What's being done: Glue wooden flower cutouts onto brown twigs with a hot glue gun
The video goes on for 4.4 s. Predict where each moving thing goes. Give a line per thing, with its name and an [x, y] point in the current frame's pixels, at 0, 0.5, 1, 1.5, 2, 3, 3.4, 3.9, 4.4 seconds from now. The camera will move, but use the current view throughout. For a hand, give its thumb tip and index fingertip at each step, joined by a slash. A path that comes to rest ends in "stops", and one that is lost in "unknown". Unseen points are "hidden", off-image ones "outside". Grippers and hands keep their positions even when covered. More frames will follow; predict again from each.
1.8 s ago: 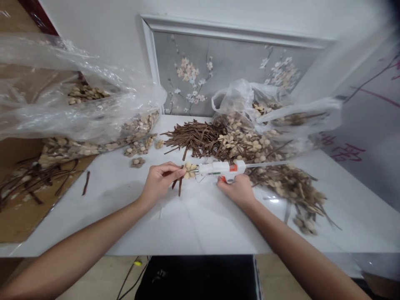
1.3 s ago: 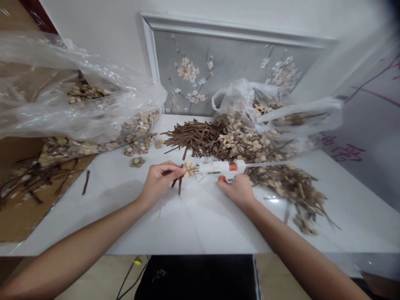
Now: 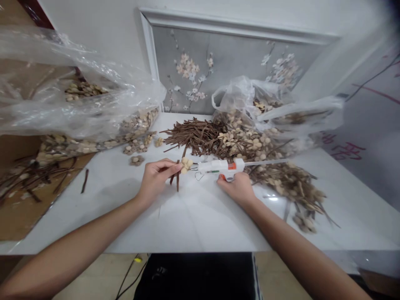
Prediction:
wooden flower with twig stems: [186, 165] [188, 169] [188, 170] [202, 168] [208, 141] [200, 121] [187, 125] [184, 127] [187, 129]
left hand: [182, 165]/[181, 168] [183, 169]/[182, 171] [183, 170]/[183, 173] [194, 166]/[192, 174] [195, 134]/[196, 149] [180, 142]/[175, 157] [187, 141]/[177, 156] [190, 141]/[182, 155] [190, 141]/[183, 156]
right hand: [220, 176]/[227, 186] [218, 170]/[227, 175] [216, 176]/[227, 167] [242, 172]/[231, 163] [236, 114]/[199, 147] [219, 102]/[196, 112] [206, 109]/[184, 115] [200, 112]/[180, 119] [190, 132]/[181, 128]

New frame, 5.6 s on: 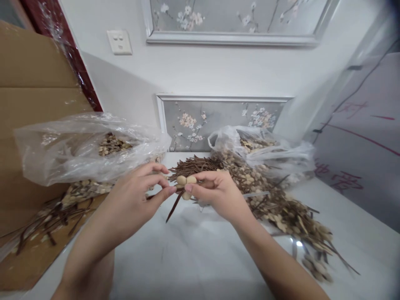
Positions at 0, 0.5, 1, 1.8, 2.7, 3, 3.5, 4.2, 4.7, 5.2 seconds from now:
wooden flower with twig stems: [186, 184] [194, 180] [197, 179] [201, 175] [200, 247] [202, 252] [199, 253] [201, 180] [201, 177] [198, 169]
left hand: [172, 188]/[170, 189] [181, 193]/[190, 191] [188, 202]/[197, 201] [182, 185]/[188, 188] [186, 225]/[191, 228] [192, 262]/[204, 258] [181, 259]/[195, 230] [199, 187]/[197, 201] [197, 180]/[195, 193] [195, 186]/[195, 187]
right hand: [185, 185]/[183, 190] [195, 177]/[190, 180] [196, 178]/[194, 181] [201, 175]/[197, 176] [206, 261]/[196, 255] [207, 284]/[197, 266] [210, 262]/[195, 255] [211, 179]/[203, 153] [202, 180]/[194, 177] [196, 190]/[190, 176]

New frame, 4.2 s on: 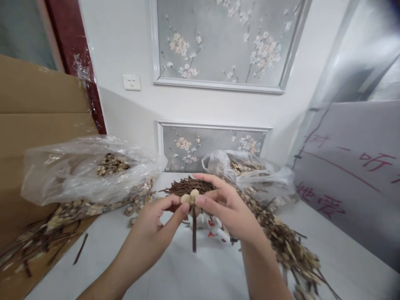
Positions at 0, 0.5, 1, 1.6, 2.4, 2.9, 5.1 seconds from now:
wooden flower with twig stems: [190, 201] [190, 198] [188, 192] [186, 195] [188, 193] [190, 192] hidden
left hand: [188, 206]/[186, 219] [187, 201]/[185, 213] [186, 206]/[184, 206] [184, 197]/[181, 209] [186, 196]/[183, 205] [189, 208]/[188, 214] unknown
right hand: [197, 200]/[192, 178] [190, 200]/[185, 198] [185, 208]/[181, 197] [189, 202]/[189, 175] [190, 203]/[197, 170] [194, 196]/[200, 170] [199, 189]/[197, 191]

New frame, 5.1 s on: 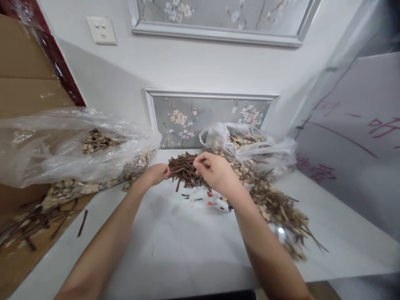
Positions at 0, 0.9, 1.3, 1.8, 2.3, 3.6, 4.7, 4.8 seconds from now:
small bunch of brown twigs: [196, 169] [183, 169] [184, 168] [183, 169] [183, 169] [185, 172] stops
right hand: [197, 162]/[195, 165] [185, 163]/[182, 159] [185, 160]/[182, 156] [183, 161]/[180, 158] [188, 165]/[182, 154] [184, 163]/[183, 168] [189, 165]/[189, 175] [191, 162]/[194, 174]

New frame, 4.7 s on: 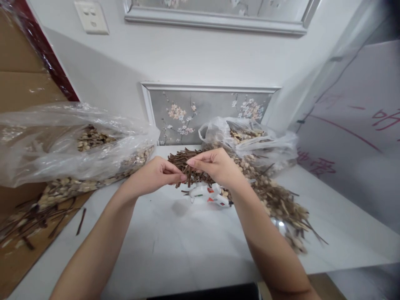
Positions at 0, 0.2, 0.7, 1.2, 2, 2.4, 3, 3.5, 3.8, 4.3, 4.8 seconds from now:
white hot glue gun: [209, 193] [209, 193] [209, 193] [209, 193] [209, 193] [209, 193] [209, 193] [209, 193] [209, 193] [213, 169] [228, 151]
small bunch of brown twigs: [188, 171] [187, 168] [186, 167] [256, 125] [180, 167] [177, 167] [168, 162] [165, 166] [158, 166] [144, 170] [133, 178]
pale wooden flower cutout: hidden hidden hidden hidden [184, 154] [182, 152] [182, 152] [176, 155] [169, 157] [157, 160] [149, 165]
left hand: [186, 179]/[184, 184] [183, 173]/[180, 176] [190, 170]/[185, 178] [160, 171]/[157, 171] [175, 153]/[178, 143] [185, 162]/[184, 162] [173, 152]/[173, 155] [174, 157]/[174, 160] [164, 157]/[165, 161] [151, 160]/[151, 165] [142, 165]/[143, 175]
right hand: [189, 160]/[189, 170] [191, 157]/[193, 169] [190, 153]/[186, 159] [279, 120]/[269, 116] [189, 153]/[182, 155] [184, 156]/[177, 158] [183, 156]/[178, 150] [177, 158]/[173, 150] [202, 215]/[218, 235] [220, 176]/[219, 176] [216, 164]/[229, 173]

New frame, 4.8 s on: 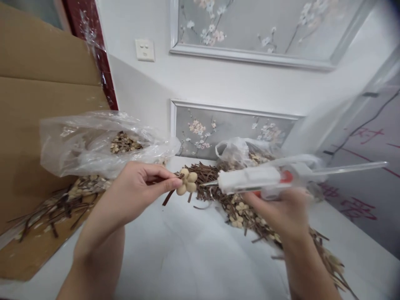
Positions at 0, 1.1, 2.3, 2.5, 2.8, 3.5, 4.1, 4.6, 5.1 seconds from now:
white hot glue gun: [262, 180] [244, 184] [245, 184] [247, 181] [245, 181] [242, 181] [243, 180] [240, 182] [226, 210]
left hand: [183, 181]/[180, 190] [186, 183]/[180, 194] [184, 176]/[180, 182] [187, 180]/[184, 188] [188, 181]/[184, 188] [188, 180]/[184, 189] [186, 178]/[183, 186] [181, 176]/[177, 180] [183, 176]/[181, 180]
right hand: [244, 190]/[257, 202] [239, 192]/[259, 208] [239, 193]/[255, 209] [240, 190]/[257, 208] [239, 190]/[256, 208] [236, 190]/[253, 206] [237, 190]/[251, 207] [235, 190]/[250, 207] [229, 217]/[232, 222]

